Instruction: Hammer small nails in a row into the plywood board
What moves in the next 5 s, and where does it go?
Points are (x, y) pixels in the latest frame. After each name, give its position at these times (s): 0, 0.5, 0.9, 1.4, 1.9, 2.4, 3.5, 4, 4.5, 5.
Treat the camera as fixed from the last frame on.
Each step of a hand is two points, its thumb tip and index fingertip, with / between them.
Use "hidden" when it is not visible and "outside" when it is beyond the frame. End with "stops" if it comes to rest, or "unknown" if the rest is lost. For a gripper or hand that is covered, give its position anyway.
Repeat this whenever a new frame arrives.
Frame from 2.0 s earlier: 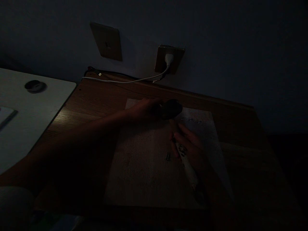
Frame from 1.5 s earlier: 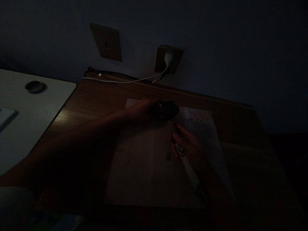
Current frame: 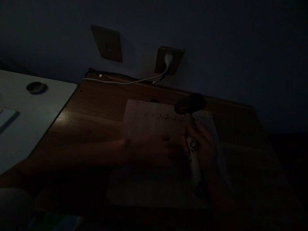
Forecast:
hammer with white handle: (193, 142) (192, 142) (191, 143) (191, 143) (192, 144) (185, 147) (175, 149) (177, 148) (187, 144) (186, 145)
left hand: (169, 161)/(169, 162) (166, 147)/(167, 150) (152, 114)/(156, 115) (152, 114)/(156, 116) (151, 115)/(153, 115) (151, 116)/(157, 111) (151, 114)/(160, 106) (151, 117)/(159, 106) (168, 166)/(166, 167) (146, 115)/(151, 116)
right hand: (186, 126)/(184, 129) (186, 127)/(186, 124) (186, 126)/(184, 127) (186, 126)/(182, 129) (185, 126)/(182, 128) (174, 129)/(172, 127) (163, 132)/(163, 130) (168, 131)/(167, 129) (181, 129)/(179, 129) (178, 129)/(177, 130)

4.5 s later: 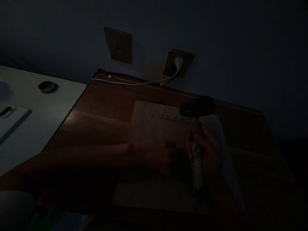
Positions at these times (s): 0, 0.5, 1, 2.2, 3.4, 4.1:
hammer with white handle: (196, 148) (197, 149) (192, 151) (172, 152) (190, 172) (185, 159)
left hand: (176, 169)/(174, 170) (154, 117)/(159, 118) (153, 115)/(154, 116) (152, 116)/(158, 106) (153, 118)/(156, 107) (122, 139)/(128, 126)
right hand: (192, 132)/(189, 132) (189, 132)/(187, 133) (183, 131)/(183, 136) (159, 128)/(164, 135) (200, 172)/(198, 162) (226, 187)/(221, 178)

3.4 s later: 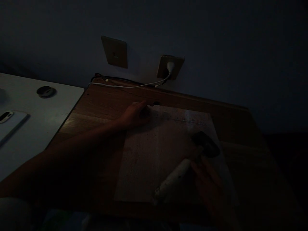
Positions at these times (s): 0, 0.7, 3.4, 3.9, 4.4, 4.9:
hammer with white handle: (185, 166) (179, 153) stops
small nail: (169, 153) (169, 153) (151, 106) hidden hidden hidden
left hand: (149, 118)/(152, 107) (121, 138)/(126, 126) (149, 101)/(152, 99) (147, 105)/(148, 106) (149, 105)/(149, 104) (157, 103)/(158, 107)
right hand: (195, 165)/(193, 157) (219, 178)/(214, 171) (208, 107)/(206, 111) (200, 116)/(199, 120) (202, 115)/(200, 119) (196, 117)/(194, 118)

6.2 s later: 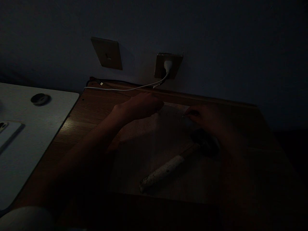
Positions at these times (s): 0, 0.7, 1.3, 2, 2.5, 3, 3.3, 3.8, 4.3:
left hand: (154, 108)/(156, 113) (155, 107)/(156, 111) (158, 108)/(160, 112) (159, 110)/(159, 114) (163, 110)/(162, 108) (157, 108)/(158, 114) stops
right hand: (189, 115)/(183, 116) (187, 116)/(180, 117) (185, 115)/(178, 114) (180, 115)/(173, 115) (175, 112)/(166, 112) (173, 112)/(164, 112) (172, 114)/(162, 113) (173, 114)/(163, 114) (176, 114)/(166, 113)

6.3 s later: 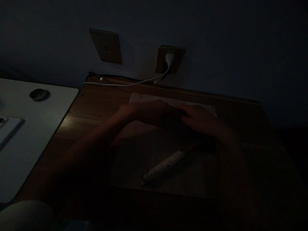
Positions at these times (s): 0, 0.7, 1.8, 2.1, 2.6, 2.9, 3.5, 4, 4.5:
hammer with white handle: (180, 155) (180, 155) (180, 155) (180, 155) (180, 155) (180, 155) (180, 155) (180, 155) (173, 167)
plywood board: (168, 143) (168, 143) (158, 146) (131, 144) (117, 142) (110, 142) (110, 146) (161, 161) (165, 163)
left hand: (163, 124)/(170, 122) (155, 126)/(158, 125) (97, 206)/(105, 176) (54, 194)/(60, 171) (30, 172)/(40, 160) (13, 170)/(25, 163) (32, 169)/(33, 156) (92, 195)/(100, 180) (123, 153)/(131, 146)
right hand: (178, 116)/(171, 116) (170, 116)/(162, 118) (213, 165)/(213, 164) (183, 164)/(187, 155) (162, 166)/(168, 155) (158, 166)/(164, 155) (160, 165)/(164, 157) (219, 174)/(220, 171) (176, 175)/(176, 160)

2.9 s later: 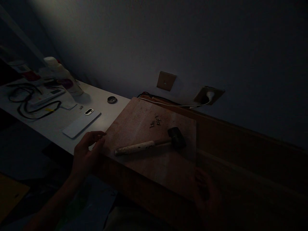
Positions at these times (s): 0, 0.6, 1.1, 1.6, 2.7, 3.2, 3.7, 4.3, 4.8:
hammer with white handle: (153, 144) (153, 144) (153, 144) (218, 185) (287, 205) hidden hidden (301, 199) (279, 181)
plywood board: (155, 141) (155, 144) (196, 170) (205, 168) stops
left hand: (104, 139)/(103, 138) (108, 142)/(106, 135) (138, 177)/(145, 167) (164, 152)/(169, 149) (187, 136)/(187, 136) (188, 135)/(190, 135) (202, 140)/(204, 139) (224, 146)/(231, 147) (223, 140)/(228, 140)
right hand: (190, 176)/(192, 170) (192, 176)/(192, 172) (256, 208)/(258, 211) (209, 189)/(206, 178) (247, 185)/(244, 179) unknown

